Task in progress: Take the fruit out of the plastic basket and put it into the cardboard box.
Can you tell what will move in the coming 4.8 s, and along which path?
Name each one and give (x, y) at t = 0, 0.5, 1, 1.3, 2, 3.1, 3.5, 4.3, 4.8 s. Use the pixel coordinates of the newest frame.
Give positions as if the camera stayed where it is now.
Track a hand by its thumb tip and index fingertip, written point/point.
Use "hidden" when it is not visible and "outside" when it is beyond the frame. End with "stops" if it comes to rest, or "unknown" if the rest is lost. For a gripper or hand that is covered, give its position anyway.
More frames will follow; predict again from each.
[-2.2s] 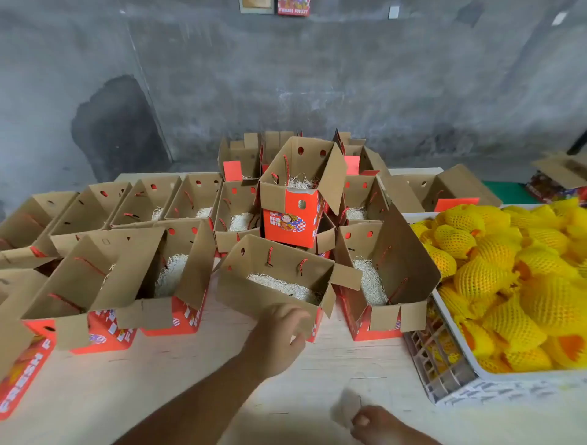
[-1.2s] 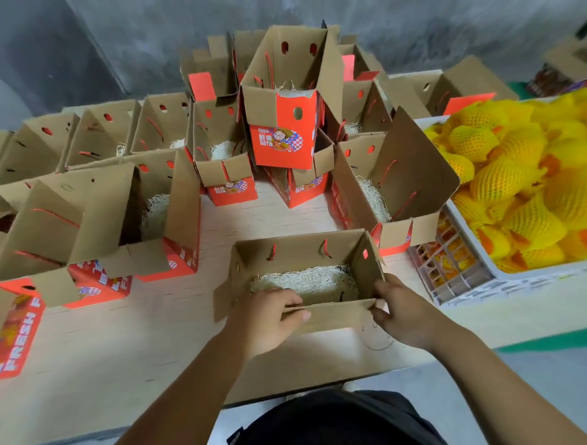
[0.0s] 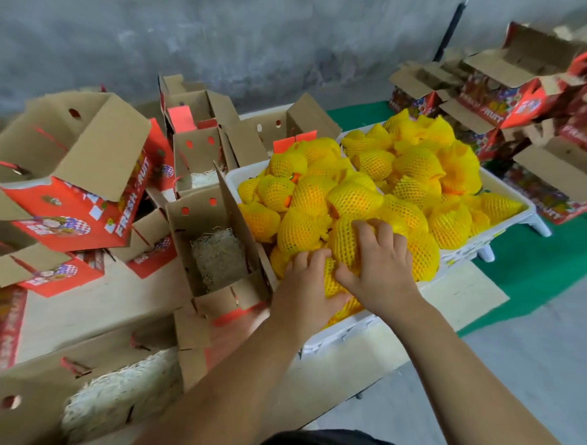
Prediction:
fruit in yellow foam net: (323, 273) (311, 266) (280, 251) (214, 269) (19, 409) outside (35, 382) (84, 390) (85, 397)
fruit in yellow foam net: (349, 240) (348, 245) (330, 229) (255, 252) (74, 383) (69, 409) (89, 395) (123, 371) (130, 376)
left hand: (347, 297)/(330, 255) (329, 274)/(310, 245) (256, 233)/(268, 220) (191, 260)/(200, 242) (9, 411)/(13, 388) outside (22, 397)/outside (103, 407)/(111, 395) (151, 332)/(166, 325)
right hand: (335, 270)/(355, 226) (336, 278)/(365, 204) (304, 242)/(331, 208) (254, 265)/(258, 222) (45, 398)/(81, 362) (46, 400)/(46, 399) (52, 387)/(38, 391) (119, 381)/(126, 377) (153, 334)/(145, 319)

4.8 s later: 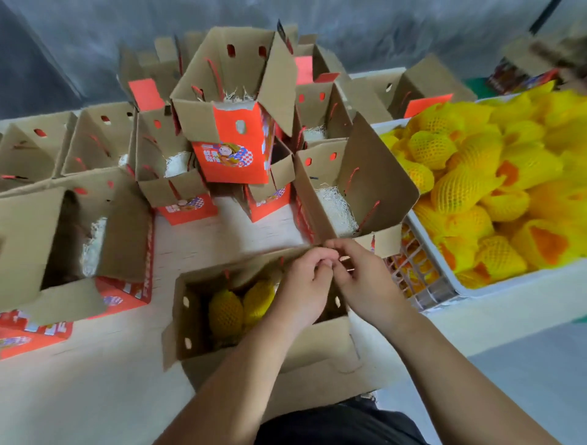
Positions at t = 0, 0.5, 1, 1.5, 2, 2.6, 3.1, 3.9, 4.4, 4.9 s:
fruit in yellow foam net: hidden hidden (550, 197) (571, 179) (555, 190) (473, 230) (277, 255) (293, 294) (297, 293) (303, 291)
fruit in yellow foam net: (461, 190) (461, 190) (467, 191) (466, 196) (467, 197) (468, 199) (468, 199) (468, 199) (468, 199) (457, 202)
left hand: (325, 261)/(341, 256) (488, 201)/(474, 176) (483, 208)/(455, 175) (486, 208)/(441, 188) (556, 181)/(534, 164) (475, 208)/(462, 204) (271, 214)/(268, 221) (256, 310)/(258, 303) (341, 250)/(355, 240) (467, 220)/(471, 208)
right hand: (331, 262)/(323, 248) (521, 201)/(527, 174) (539, 213)/(560, 184) (582, 172)/(576, 160) (544, 200)/(558, 173) (461, 240)/(450, 191) (271, 265)/(280, 227) (292, 288)/(307, 278) (350, 249)/(341, 231) (451, 219)/(459, 193)

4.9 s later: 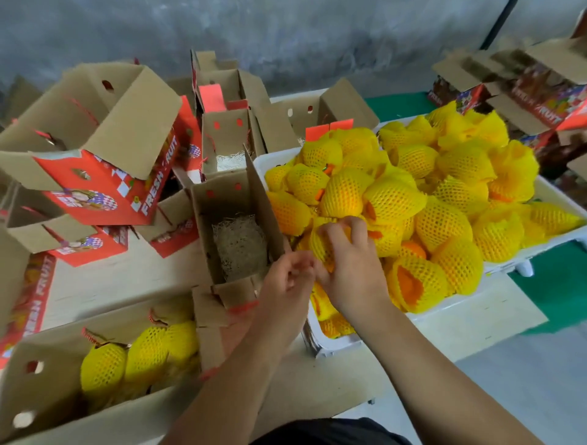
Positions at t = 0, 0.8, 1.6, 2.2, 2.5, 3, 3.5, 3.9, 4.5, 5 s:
fruit in yellow foam net: (327, 240) (330, 250) (228, 283) outside outside (62, 358) (64, 368) (83, 385) (99, 397) (99, 397)
fruit in yellow foam net: (417, 280) (412, 283) (289, 289) (102, 346) (135, 362) hidden hidden hidden hidden (145, 382)
left hand: (314, 267)/(319, 253) (350, 255)/(334, 246) (236, 297)/(245, 284) outside outside (69, 389)/(41, 337) (39, 381)/(72, 330) outside/(36, 334) (74, 343)/(70, 335) (277, 285)/(288, 276)
right hand: (313, 262)/(322, 232) (416, 328)/(394, 260) (258, 319)/(283, 251) (58, 358)/(88, 340) (99, 397)/(151, 327) (104, 390)/(124, 364) (59, 377)/(68, 355) (52, 408)/(98, 374) (67, 358)/(84, 348) (286, 280)/(287, 270)

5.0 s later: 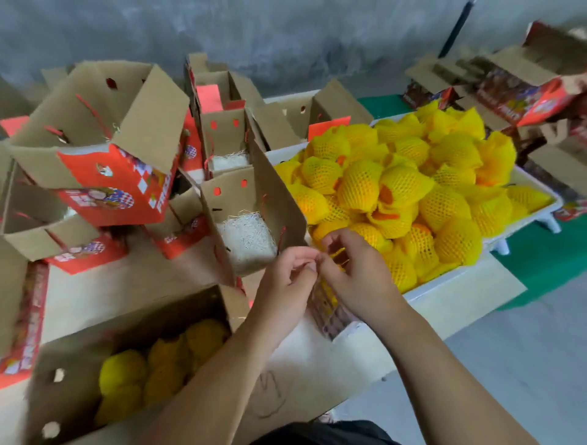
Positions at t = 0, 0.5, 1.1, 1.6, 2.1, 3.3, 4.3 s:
fruit in yellow foam net: (404, 186) (401, 186) (435, 194) (444, 189) (356, 212) (198, 366) (204, 356)
fruit in yellow foam net: (360, 185) (360, 185) (364, 198) (358, 212) hidden hidden (350, 213)
left hand: (313, 264)/(324, 254) (359, 238)/(363, 231) (380, 210)/(359, 186) (379, 213)/(359, 193) (344, 216)/(331, 197) (152, 403)/(159, 388) (317, 257)/(321, 246)
right hand: (321, 259)/(322, 250) (387, 213)/(407, 167) (414, 213)/(439, 189) (440, 179)/(428, 167) (352, 199)/(339, 191) (196, 371)/(211, 337) (327, 255)/(327, 242)

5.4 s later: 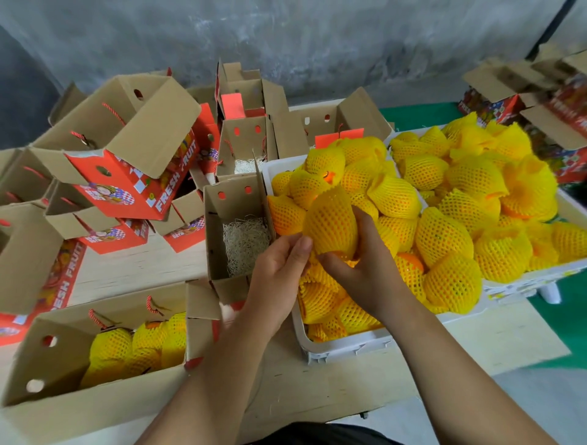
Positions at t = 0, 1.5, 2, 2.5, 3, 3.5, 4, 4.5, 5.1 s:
fruit in yellow foam net: (330, 223) (239, 271) (83, 313) (80, 331) (120, 338) (88, 345) (85, 340) (84, 356) (84, 356)
fruit in yellow foam net: hidden (313, 258) (88, 329) (120, 351) (137, 341) (141, 331) (130, 340) (122, 343) (122, 343)
left hand: (308, 235)/(318, 244) (235, 268)/(240, 246) (66, 323)/(57, 307) (41, 315)/(58, 314) (97, 318)/(109, 329) (100, 340)/(110, 338) (88, 341)/(97, 324) (94, 339)/(109, 335) (290, 256)/(303, 247)
right hand: (313, 257)/(340, 208) (300, 264)/(320, 232) (91, 300)/(77, 299) (105, 331)/(120, 322) (112, 342)/(146, 317) (118, 339)/(159, 310) (121, 341)/(148, 314) (113, 336)/(123, 325) (302, 253)/(306, 238)

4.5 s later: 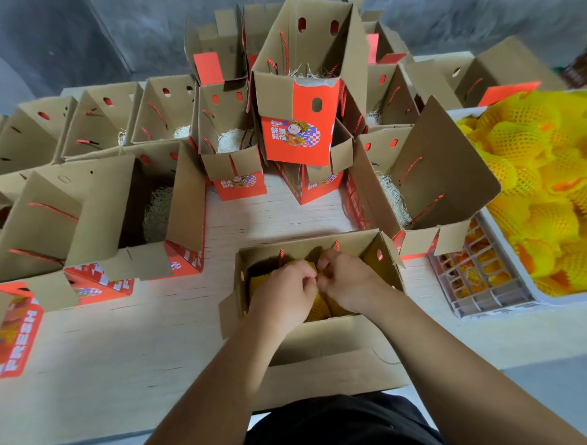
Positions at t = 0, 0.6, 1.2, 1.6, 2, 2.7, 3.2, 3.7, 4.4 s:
fruit in yellow foam net: outside outside outside outside outside (493, 209) (262, 266) (280, 269) (275, 291)
fruit in yellow foam net: outside outside outside outside outside (525, 200) (337, 270) (330, 274) (327, 268)
left hand: (309, 277)/(316, 275) (553, 208)/(563, 199) (584, 228)/(574, 211) outside outside (530, 204)/(484, 195) (287, 263)/(260, 249) (300, 271)/(277, 259) (265, 294)/(270, 269)
right hand: (317, 277)/(318, 267) (551, 206)/(555, 191) outside outside outside (530, 209)/(520, 190) (329, 284)/(334, 268) (320, 278)/(344, 250) (317, 267)/(336, 246)

